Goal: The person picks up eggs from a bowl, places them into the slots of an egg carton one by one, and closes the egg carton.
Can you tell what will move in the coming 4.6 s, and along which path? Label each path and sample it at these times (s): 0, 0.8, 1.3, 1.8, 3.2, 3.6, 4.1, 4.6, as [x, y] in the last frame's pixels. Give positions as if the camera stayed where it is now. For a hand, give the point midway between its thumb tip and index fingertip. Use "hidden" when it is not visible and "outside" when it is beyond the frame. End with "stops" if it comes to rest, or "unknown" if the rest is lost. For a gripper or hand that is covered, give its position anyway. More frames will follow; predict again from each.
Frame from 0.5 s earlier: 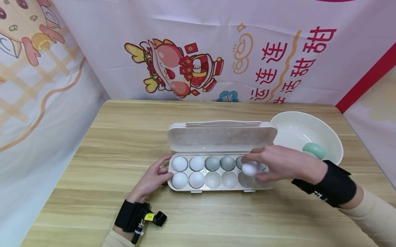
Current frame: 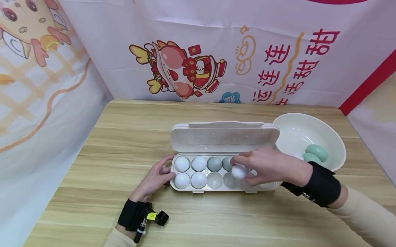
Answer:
white egg: [239, 172] [221, 179] [216, 180] stops
right hand: [236, 174] [218, 179] [214, 177] [212, 179] [236, 168] [249, 163] [267, 154] [279, 147]

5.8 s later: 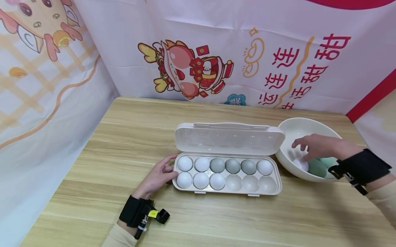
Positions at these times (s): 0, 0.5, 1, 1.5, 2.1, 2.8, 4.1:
white egg: [301, 165] [300, 163] [298, 163] [300, 163] [300, 161] [298, 156] [273, 168]
right hand: [291, 156] [291, 161] [292, 165] [294, 166] [292, 163] [290, 159] [267, 171]

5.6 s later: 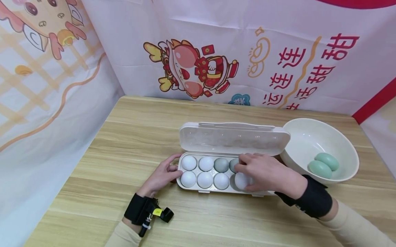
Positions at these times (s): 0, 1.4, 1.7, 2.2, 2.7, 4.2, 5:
right hand: [237, 181] [233, 182] [233, 181] [241, 175] [254, 173] [291, 169] [301, 154]

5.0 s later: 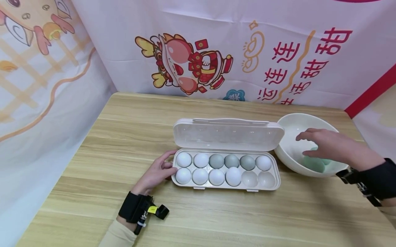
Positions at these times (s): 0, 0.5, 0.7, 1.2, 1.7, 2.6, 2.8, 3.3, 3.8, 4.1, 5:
green egg: [322, 157] [322, 157] [322, 157] [321, 154] [319, 153] [311, 146] [309, 144] [303, 144] [300, 150] [297, 152] [284, 161]
right hand: [295, 150] [297, 147] [300, 148] [308, 152] [309, 153] [302, 145] [300, 144] [296, 145] [290, 150] [288, 154] [276, 165]

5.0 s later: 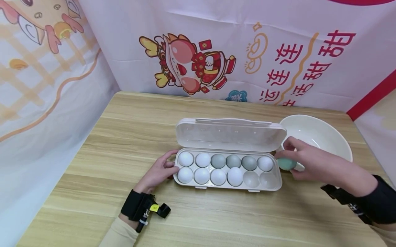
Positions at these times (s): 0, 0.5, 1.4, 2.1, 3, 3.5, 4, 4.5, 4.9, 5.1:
green egg: [286, 162] [273, 168] [252, 179] stops
right hand: [278, 166] [264, 174] [248, 180] [247, 179] [250, 175] [261, 169] [272, 163] [285, 157] [293, 156] [295, 156]

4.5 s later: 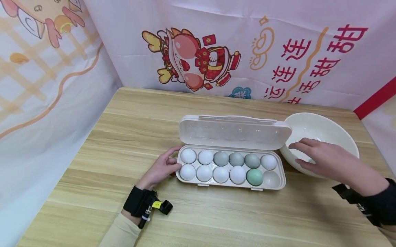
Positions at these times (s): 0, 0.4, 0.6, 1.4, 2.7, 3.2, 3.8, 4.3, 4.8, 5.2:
green egg: [321, 163] [321, 163] [321, 163] [321, 163] [319, 162] [327, 161] [334, 159] [341, 156] [338, 155] [320, 164]
right hand: [290, 156] [298, 155] [300, 156] [306, 162] [311, 166] [314, 163] [323, 162] [327, 158] [324, 159] [312, 169]

